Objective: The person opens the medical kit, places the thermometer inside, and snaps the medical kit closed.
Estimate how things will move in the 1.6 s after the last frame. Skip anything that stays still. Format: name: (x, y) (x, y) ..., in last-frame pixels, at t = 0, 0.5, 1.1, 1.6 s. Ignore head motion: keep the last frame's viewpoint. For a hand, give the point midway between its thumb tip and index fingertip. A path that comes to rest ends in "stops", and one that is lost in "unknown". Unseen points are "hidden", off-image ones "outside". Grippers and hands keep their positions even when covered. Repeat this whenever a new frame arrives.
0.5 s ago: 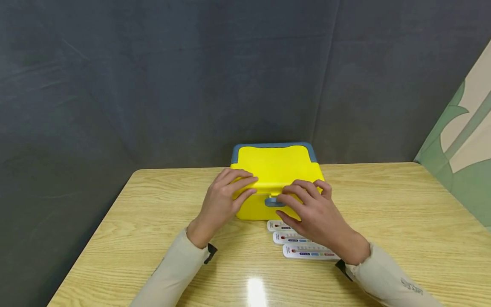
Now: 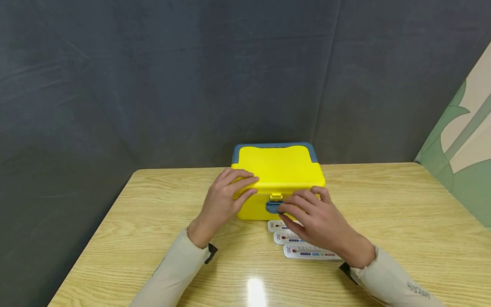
left hand: (263, 186) (263, 186) (245, 180) (248, 186)
right hand: (287, 215) (286, 217) (322, 180) (320, 184)

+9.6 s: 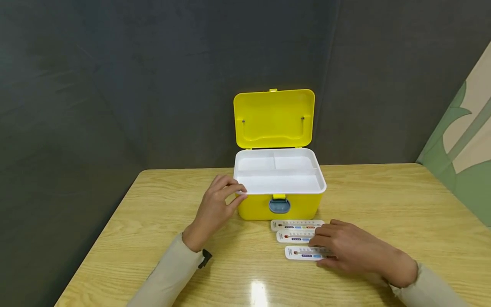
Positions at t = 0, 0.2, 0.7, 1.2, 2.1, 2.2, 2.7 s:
white flat thermometer: (312, 253) (313, 254) (314, 248) (316, 237) (317, 224) (317, 224) (315, 221)
right hand: (318, 256) (319, 256) (319, 249) (317, 237) (320, 226) (320, 226) (325, 220)

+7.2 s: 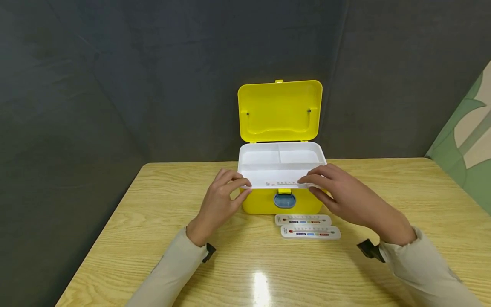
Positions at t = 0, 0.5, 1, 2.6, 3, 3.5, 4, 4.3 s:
white flat thermometer: (310, 232) (310, 232) (307, 232) (306, 236) (304, 227) (303, 224) (311, 217) (308, 214)

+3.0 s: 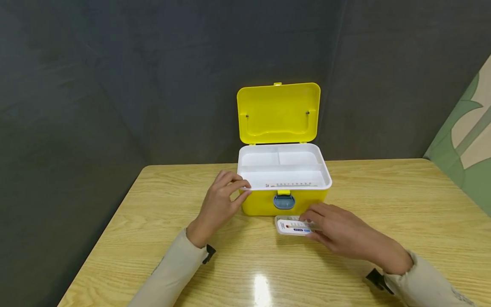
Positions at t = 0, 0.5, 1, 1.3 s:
white flat thermometer: (304, 228) (302, 225) (310, 217) (307, 215)
right hand: (310, 231) (306, 226) (311, 219) (311, 217)

